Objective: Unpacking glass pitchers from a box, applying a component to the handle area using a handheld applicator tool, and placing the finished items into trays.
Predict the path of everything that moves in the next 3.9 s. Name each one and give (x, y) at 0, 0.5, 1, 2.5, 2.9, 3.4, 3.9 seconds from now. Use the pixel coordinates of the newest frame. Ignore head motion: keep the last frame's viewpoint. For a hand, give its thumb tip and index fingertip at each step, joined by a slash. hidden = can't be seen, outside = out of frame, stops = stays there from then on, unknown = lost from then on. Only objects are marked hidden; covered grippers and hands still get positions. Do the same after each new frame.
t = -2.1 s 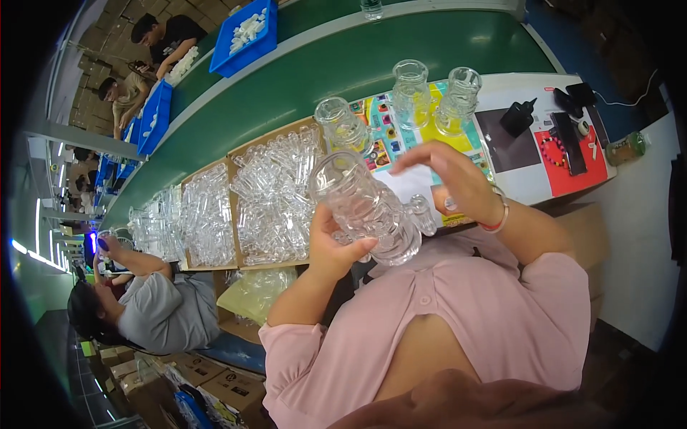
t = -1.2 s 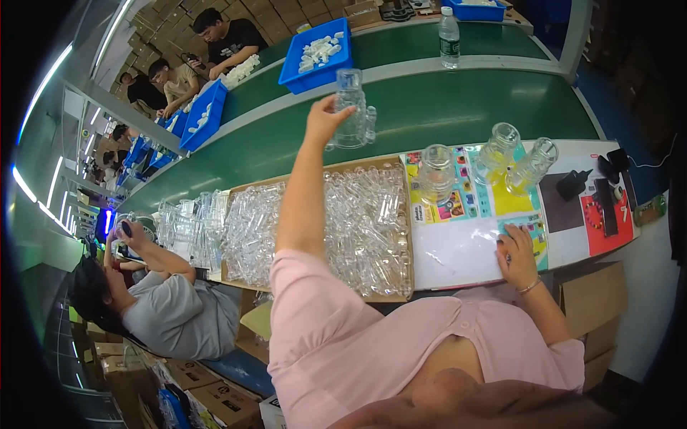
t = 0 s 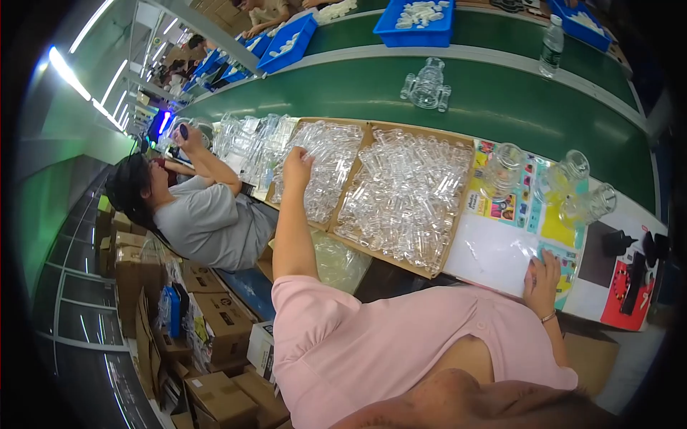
black glue applicator bottle: (616, 242) (616, 242) (619, 249) (578, 312) (578, 310) (581, 309) (570, 328)
clear glass handle tube: hidden (435, 210) (539, 260) (540, 265) (541, 267) (539, 267) (533, 266)
left hand: (313, 158)/(305, 153) (413, 217)/(412, 203) (501, 260)/(497, 245) (507, 277)/(494, 265) (506, 278)/(497, 268) (507, 275)/(501, 267) (505, 271)/(510, 266)
right hand: (534, 274)/(538, 259) (612, 295)/(627, 292) (608, 249)/(618, 238) (579, 319)/(595, 284) (583, 313)/(595, 280) (584, 314)/(597, 276) (556, 326)/(584, 307)

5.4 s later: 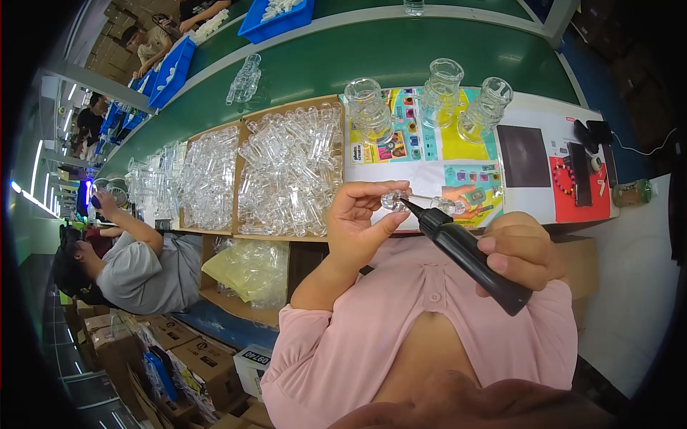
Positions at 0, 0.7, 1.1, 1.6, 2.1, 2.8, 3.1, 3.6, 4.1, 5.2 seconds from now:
black glue applicator bottle: (472, 258) (513, 137) (516, 155) (510, 165) (513, 163) (514, 196) (503, 211) (498, 216) (496, 213) (496, 257)
clear glass handle tube: (419, 203) (395, 157) (391, 158) stops
clear glass handle tube: hidden hidden hidden (304, 173) (322, 168) (429, 178) (427, 179) (427, 180) (425, 184) (416, 213)
left hand: (405, 218)/(384, 189) (408, 166)/(400, 145) (393, 176)/(382, 154) (301, 177)/(301, 159) (309, 187)/(300, 172) (412, 210)/(402, 181) (417, 213)/(403, 186) (416, 215)/(402, 189) (408, 215)/(404, 193) (417, 232)/(404, 196)
right hand: (473, 270)/(490, 259) (530, 134)/(518, 131) (527, 145)/(517, 149) (522, 153)/(511, 158) (530, 150)/(517, 155) (540, 208)/(522, 163) (516, 225)/(508, 175) (497, 235)/(495, 189) (504, 221)/(499, 183) (482, 289)/(509, 240)

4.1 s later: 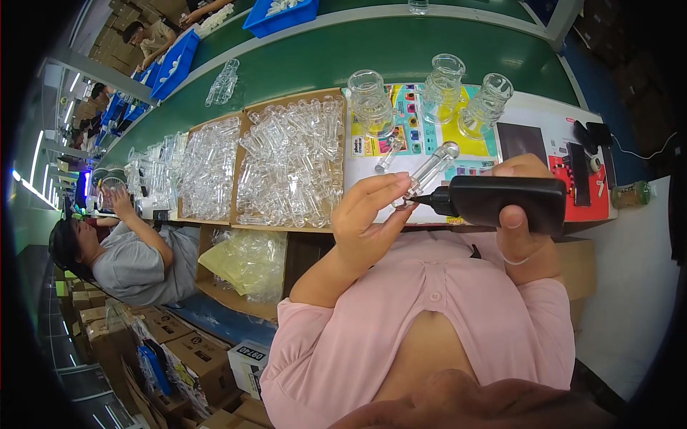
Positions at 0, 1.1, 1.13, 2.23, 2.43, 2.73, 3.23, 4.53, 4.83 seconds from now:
clear glass pitcher: (485, 104) (485, 104) (485, 104) (485, 104) (485, 104) (485, 104) (485, 104) (480, 108) (459, 146)
black glue applicator bottle: (497, 202) (497, 244) (497, 243) (518, 194) (555, 136) (564, 144) (557, 130) (547, 121) (547, 121)
clear glass handle tube: (426, 173) (417, 201) (417, 201) (428, 185) (440, 189) (439, 194) (433, 187) (505, 123) (511, 175)
left hand: (409, 204)/(406, 181) (417, 221)/(405, 184) (417, 221)/(406, 185) (414, 202)/(402, 180) (424, 200)/(414, 175) (427, 194)/(421, 171) (420, 179)/(419, 157) (486, 140)/(463, 111) (472, 194)/(454, 141)
right hand: (505, 207)/(500, 171) (482, 277)/(510, 226) (482, 277)/(510, 226) (536, 207)/(542, 156) (575, 138)/(570, 116) (580, 145)/(578, 139) (559, 128)/(564, 122) (519, 118)/(514, 109) (529, 162)/(515, 141)

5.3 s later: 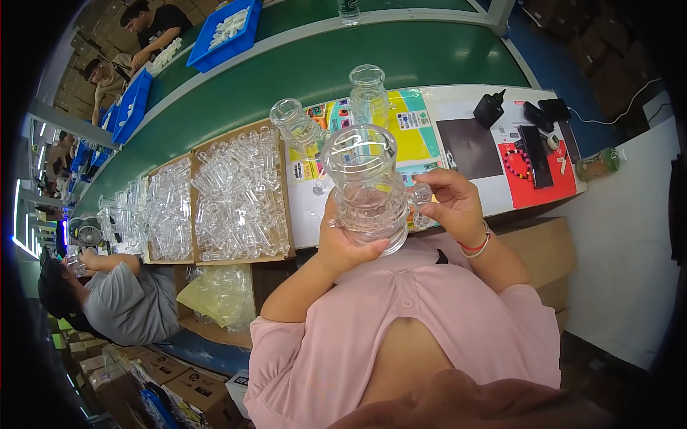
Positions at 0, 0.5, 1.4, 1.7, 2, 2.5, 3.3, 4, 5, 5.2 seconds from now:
clear glass pitcher: (367, 191) (376, 243) (274, 192) (261, 226) (263, 224) (273, 213) (293, 215) (354, 292) (334, 228) (239, 165)
clear glass handle tube: (321, 182) (321, 182) (321, 182) (321, 182) (326, 173) (347, 206) (359, 218) hidden (344, 173) (243, 112)
clear glass handle tube: (421, 202) hidden hidden (282, 247) (285, 252) (288, 247) (301, 243) hidden (288, 218) (273, 194)
left hand: (386, 245)/(356, 178) (384, 280)/(381, 217) (294, 256)/(255, 214) (269, 248)/(271, 209) (274, 245)/(268, 209) (315, 247)/(282, 203) (333, 251)/(302, 195) (377, 306)/(366, 265) (337, 247)/(339, 241) (273, 182)/(255, 170)
right hand: (422, 213)/(419, 178) (450, 222)/(395, 178) (322, 249)/(318, 187) (333, 225)/(316, 201) (344, 171)/(332, 156) (358, 218)/(349, 195) (374, 238)/(365, 204) (400, 234)/(355, 241) (382, 198)/(379, 184) (415, 188)/(415, 167)

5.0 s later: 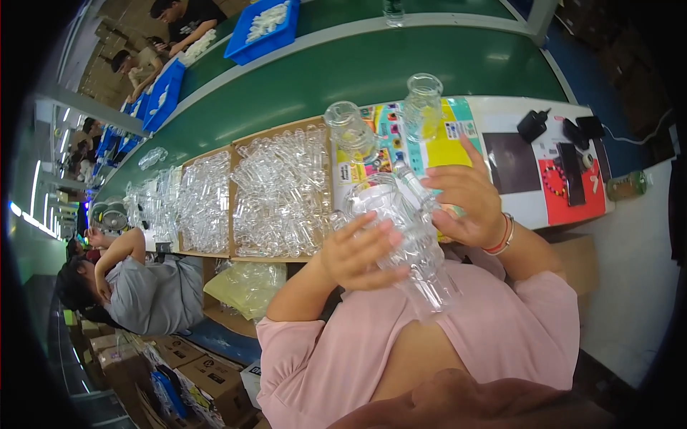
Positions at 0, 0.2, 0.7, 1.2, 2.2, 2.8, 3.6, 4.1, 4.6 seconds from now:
clear glass pitcher: (403, 241) (313, 174) (307, 64) (283, 86) stops
black glue applicator bottle: (532, 125) (532, 125) (532, 125) (532, 125) (532, 125) (514, 166) (505, 215) (495, 234) (498, 228)
clear glass handle tube: (413, 187) (317, 118) (314, 84) (303, 85) stops
clear glass handle tube: (341, 222) (326, 198) (292, 143) (267, 100) stops
clear glass handle tube: hidden hidden hidden hidden (276, 178) (413, 185) (427, 204) stops
left hand: (390, 255)/(398, 251) (330, 186)/(316, 173) (330, 78)/(307, 67) (216, 136)/(212, 135) (267, 202)/(253, 196) (397, 209)/(382, 190) (410, 238)/(388, 224) (412, 242)/(390, 227) (412, 240)/(392, 232)
right hand: (439, 211)/(439, 198) (464, 201)/(466, 181) (477, 215)/(476, 202) (478, 212)/(477, 199) (530, 130)/(555, 125) (513, 190)/(523, 156) (531, 218)/(511, 172) (506, 243)/(503, 189) (511, 235)/(501, 186)

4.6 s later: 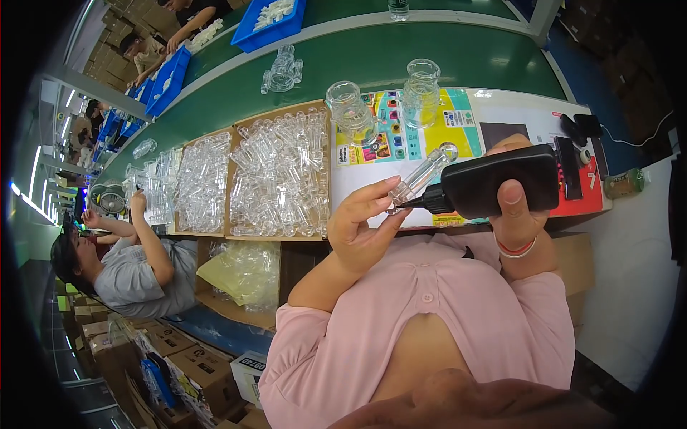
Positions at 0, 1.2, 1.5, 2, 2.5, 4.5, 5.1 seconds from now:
black glue applicator bottle: (493, 183) (489, 244) (484, 248) (476, 256) (509, 180) (496, 175) (481, 217)
clear glass handle tube: (422, 175) (403, 208) (402, 214) (415, 204) (414, 186) (386, 165) (386, 165)
left hand: (407, 213)/(386, 199) (399, 223)/(390, 188) (397, 228)/(394, 192) (399, 222)/(386, 191) (403, 199)/(395, 174) (403, 209)/(393, 181) (405, 219)/(384, 195)
right hand: (507, 193)/(495, 152) (475, 271)/(503, 228) (479, 285)/(498, 236) (471, 277)/(489, 247) (529, 184)/(516, 152) (525, 164)/(498, 145) (486, 228)/(485, 185)

